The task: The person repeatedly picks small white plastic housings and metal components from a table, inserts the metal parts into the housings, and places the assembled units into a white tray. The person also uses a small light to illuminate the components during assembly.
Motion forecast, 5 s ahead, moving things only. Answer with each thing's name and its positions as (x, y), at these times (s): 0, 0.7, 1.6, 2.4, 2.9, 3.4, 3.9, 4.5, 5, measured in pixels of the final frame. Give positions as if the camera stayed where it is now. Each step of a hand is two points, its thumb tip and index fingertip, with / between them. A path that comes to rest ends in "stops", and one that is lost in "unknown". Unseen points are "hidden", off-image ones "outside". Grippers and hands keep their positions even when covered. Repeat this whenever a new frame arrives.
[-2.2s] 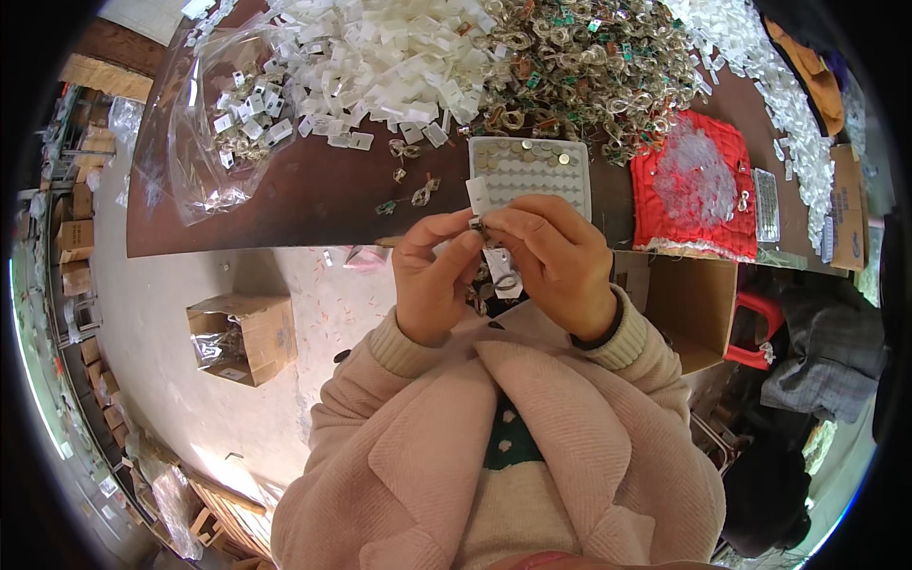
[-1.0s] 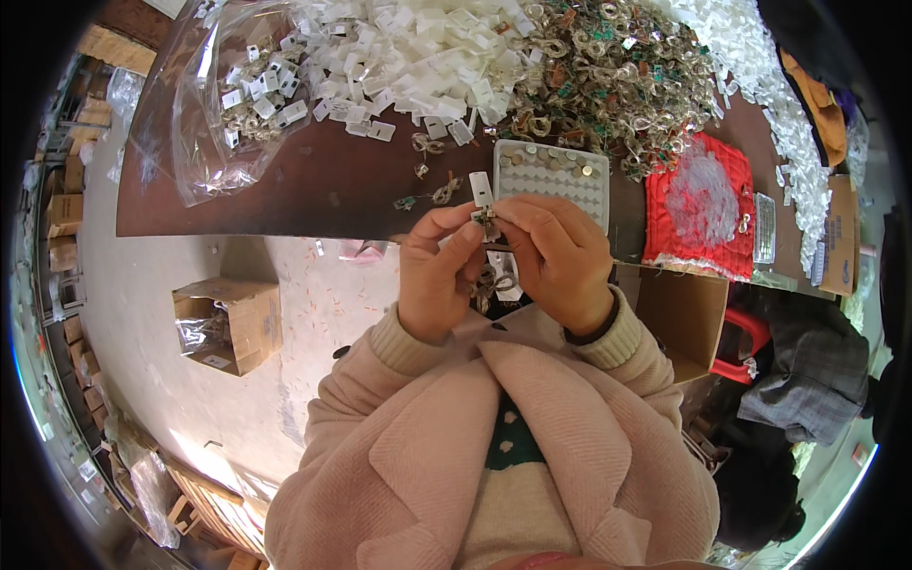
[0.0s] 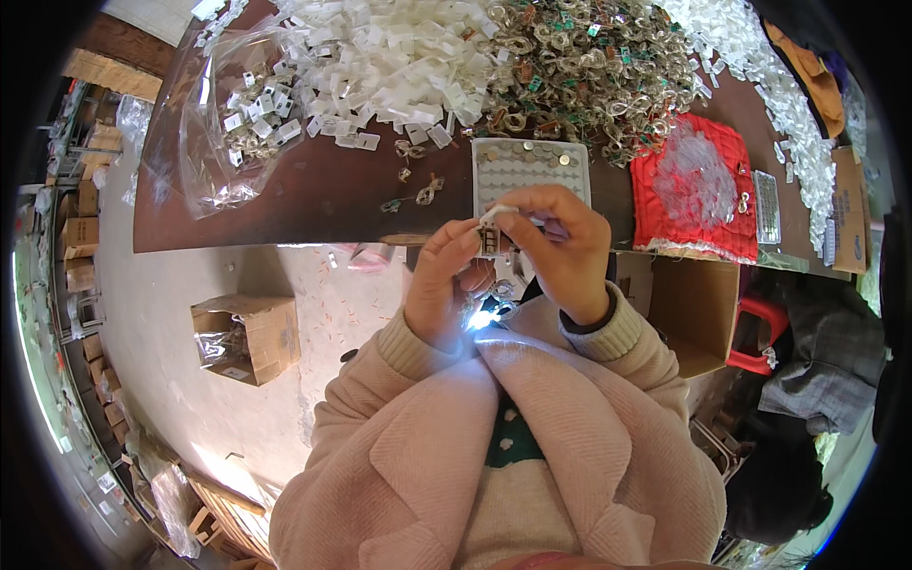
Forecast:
white plastic battery housing: (490, 231) (479, 234) (505, 240) (517, 238) (513, 243) (499, 241) (479, 238) hidden hidden
coiled LED wire with green circuit board: (428, 191) (428, 191) (428, 191) (428, 191) (428, 191) (428, 191) (428, 191) (428, 191) (489, 246)
left hand: (466, 239)/(479, 225) (459, 233)/(475, 239) (482, 230)/(499, 230) (494, 239)/(505, 225) (495, 244)/(498, 231) (483, 241)/(484, 228) (457, 236)/(457, 221) (390, 189)/(378, 176) (444, 239)/(441, 229)
right hand: (502, 221)/(497, 198) (496, 249)/(493, 229) (658, 169)/(660, 165) (538, 232)/(537, 223) (533, 232)/(531, 224) (522, 237)/(518, 225) (517, 245)/(511, 228) (513, 242)/(506, 224) (486, 246)/(490, 210)

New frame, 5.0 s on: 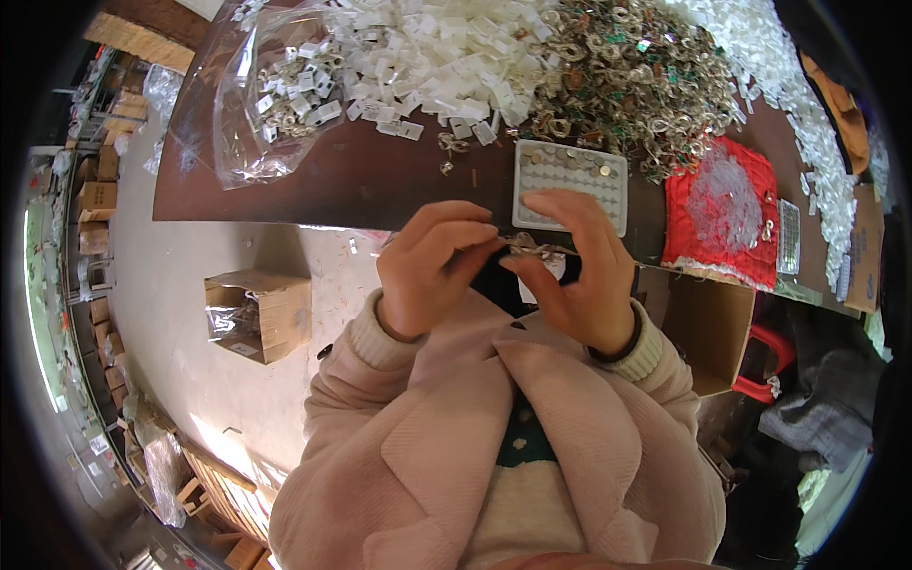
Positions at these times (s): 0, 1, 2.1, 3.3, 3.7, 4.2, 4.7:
coiled LED wire with green circuit board: (527, 248) (517, 249) (568, 255) (528, 256) (507, 253) (517, 256) (530, 263)
white plastic battery housing: (400, 128) (401, 128) (524, 210) (512, 217) (478, 194) (500, 198) (521, 198)
button cell battery: (606, 170) (606, 170) (606, 170) (606, 170) (606, 170) (578, 170) (558, 192)
left hand: (483, 237)/(483, 226) (391, 140)/(395, 127) (519, 248)/(508, 221) (508, 249)/(489, 229) (471, 218)/(460, 200) (487, 219)/(484, 200) (503, 224)/(501, 204)
right hand: (525, 248)/(535, 213) (530, 261)/(532, 244) (561, 248)/(561, 230) (542, 256)/(562, 244) (582, 213)/(580, 197) (589, 186)/(583, 166) (570, 199)/(571, 186)

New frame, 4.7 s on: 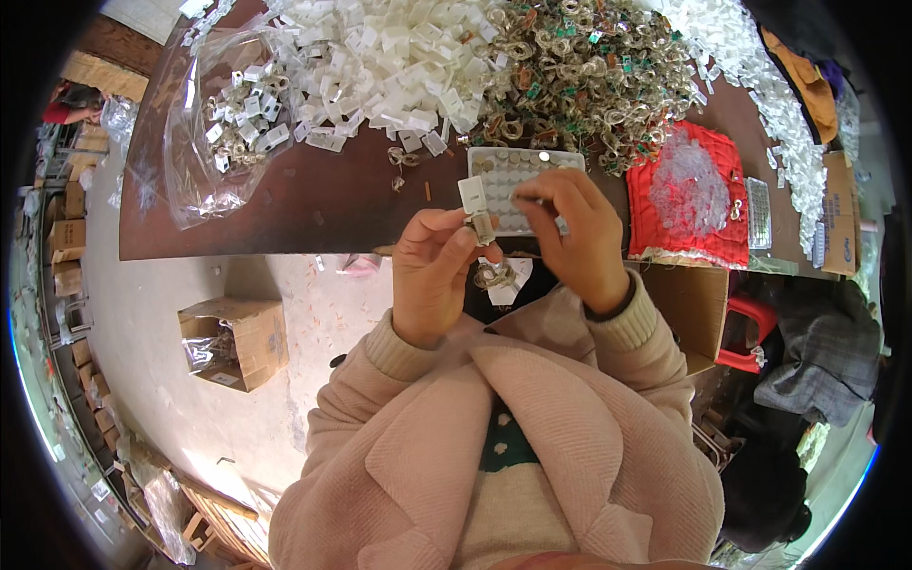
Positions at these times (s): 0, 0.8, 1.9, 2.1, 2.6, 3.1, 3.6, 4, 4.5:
coiled LED wire with green circuit board: (492, 274) (467, 271) (472, 288) (479, 292) (485, 301) (491, 305) (523, 307) stops
white plastic battery housing: (476, 208) (455, 207) (464, 215) (475, 220) (493, 248) (475, 247) (513, 254) stops
left hand: (460, 236)/(456, 216) (440, 229)/(440, 215) (449, 244)/(451, 226) (454, 241)/(456, 225) (464, 245)/(479, 232) (450, 245)/(485, 233) (494, 242)/(502, 243) (502, 252)/(508, 237) (501, 250)/(506, 241)
right hand: (527, 203)/(527, 190) (508, 192)/(494, 169) (483, 272)/(480, 235) (491, 272)/(485, 236) (502, 248)/(506, 222) (498, 267)/(496, 252) (653, 207)/(658, 193) (664, 196)/(665, 186) (670, 203)/(669, 192)

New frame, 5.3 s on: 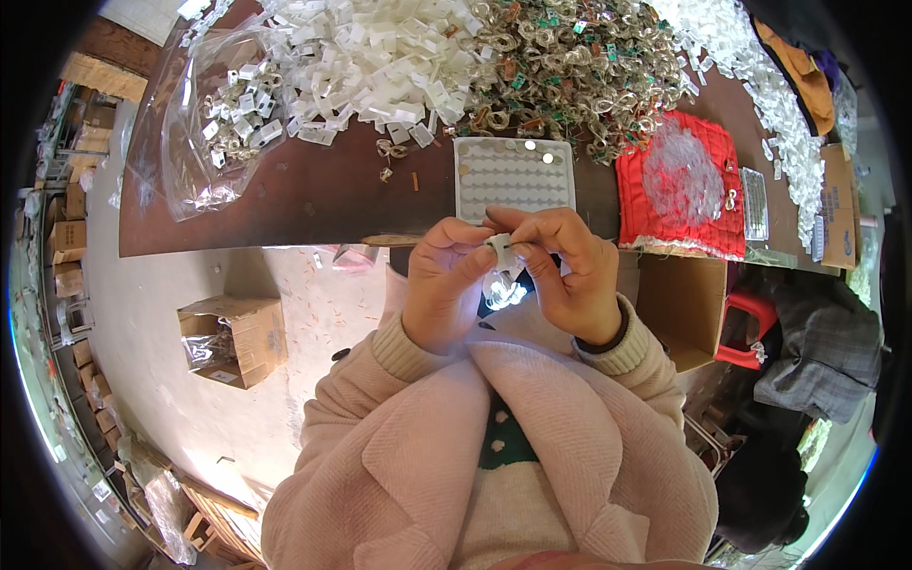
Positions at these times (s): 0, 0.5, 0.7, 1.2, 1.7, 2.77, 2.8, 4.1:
coiled LED wire with green circuit board: (502, 291) (443, 271) hidden hidden hidden hidden hidden hidden
white plastic battery housing: (502, 252) (430, 226) (354, 212) hidden hidden hidden hidden hidden
coiled LED wire with green circuit board: (390, 151) (390, 151) (390, 151) (430, 217) (465, 230) (500, 221) (498, 224) (482, 247)
white plastic battery housing: hidden hidden hidden hidden hidden (399, 178) (415, 185) (456, 212)
left hand: (482, 255)/(481, 237) (427, 234)/(423, 212) (395, 196)/(377, 176) (418, 223)/(417, 209) (443, 224)/(454, 221) (395, 193)/(397, 171) (411, 204)/(415, 182) (466, 241)/(441, 221)
right hand: (519, 244)/(516, 236) (503, 242)/(496, 212) (506, 239)/(495, 212) (474, 253)/(462, 210) (478, 249)/(479, 223) (503, 233)/(503, 212) (500, 235)/(501, 213) (498, 243)/(498, 226)

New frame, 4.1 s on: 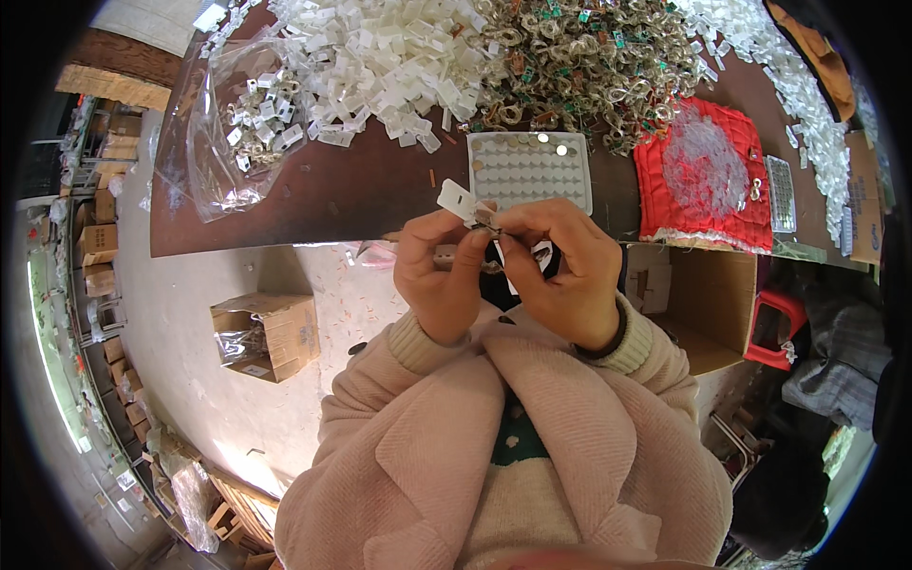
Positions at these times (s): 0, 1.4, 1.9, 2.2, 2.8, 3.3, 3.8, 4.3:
coiled LED wire with green circuit board: (494, 241) (483, 270) (492, 270) (493, 273) (490, 281) (469, 267) (463, 264) (466, 282)
white plastic battery housing: (467, 207) (476, 194) (484, 198) (497, 207) (493, 206) (455, 196) (449, 195) (456, 206)
left hand: (480, 235)/(455, 216) (463, 216)/(462, 199) (477, 229)/(473, 206) (481, 232)/(478, 213) (475, 228)/(477, 212) (443, 218)/(445, 203) (440, 217)/(440, 203) (445, 232)/(446, 219)
right hand: (510, 237)/(507, 219) (572, 154)/(569, 142) (511, 223)/(504, 203) (513, 238)/(503, 221) (518, 221)/(518, 191) (507, 198)/(495, 167) (479, 200)/(469, 186) (472, 249)/(466, 223)

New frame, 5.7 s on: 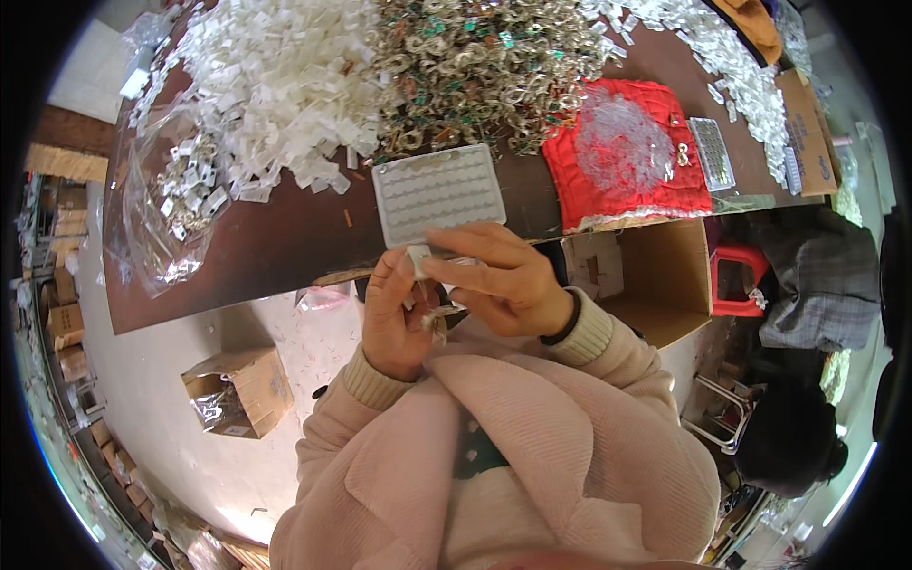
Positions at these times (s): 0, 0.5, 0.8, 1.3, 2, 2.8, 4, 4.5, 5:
coiled LED wire with green circuit board: (437, 319) (443, 314) (441, 314) (432, 320) (448, 319) (425, 309) (365, 432) (350, 377) (338, 323)
white plastic battery housing: (420, 261) (424, 261) (423, 259) (419, 264) (435, 265) (419, 258) (333, 404) (351, 397) (312, 296)
left hand: (391, 257)/(414, 248) (403, 259)/(414, 242) (401, 259)/(411, 243) (394, 261)/(409, 253) (413, 260)/(426, 246) (399, 260)/(404, 251) (321, 416)/(316, 414) (342, 400)/(334, 396) (296, 273)/(302, 268)
right hand: (460, 286)/(439, 264) (595, 141)/(592, 125) (593, 145)/(593, 133) (602, 159)/(600, 147) (600, 151)/(596, 142) (468, 244)/(458, 232) (330, 384)/(329, 376) (358, 386)/(358, 377) (413, 289)/(409, 278)

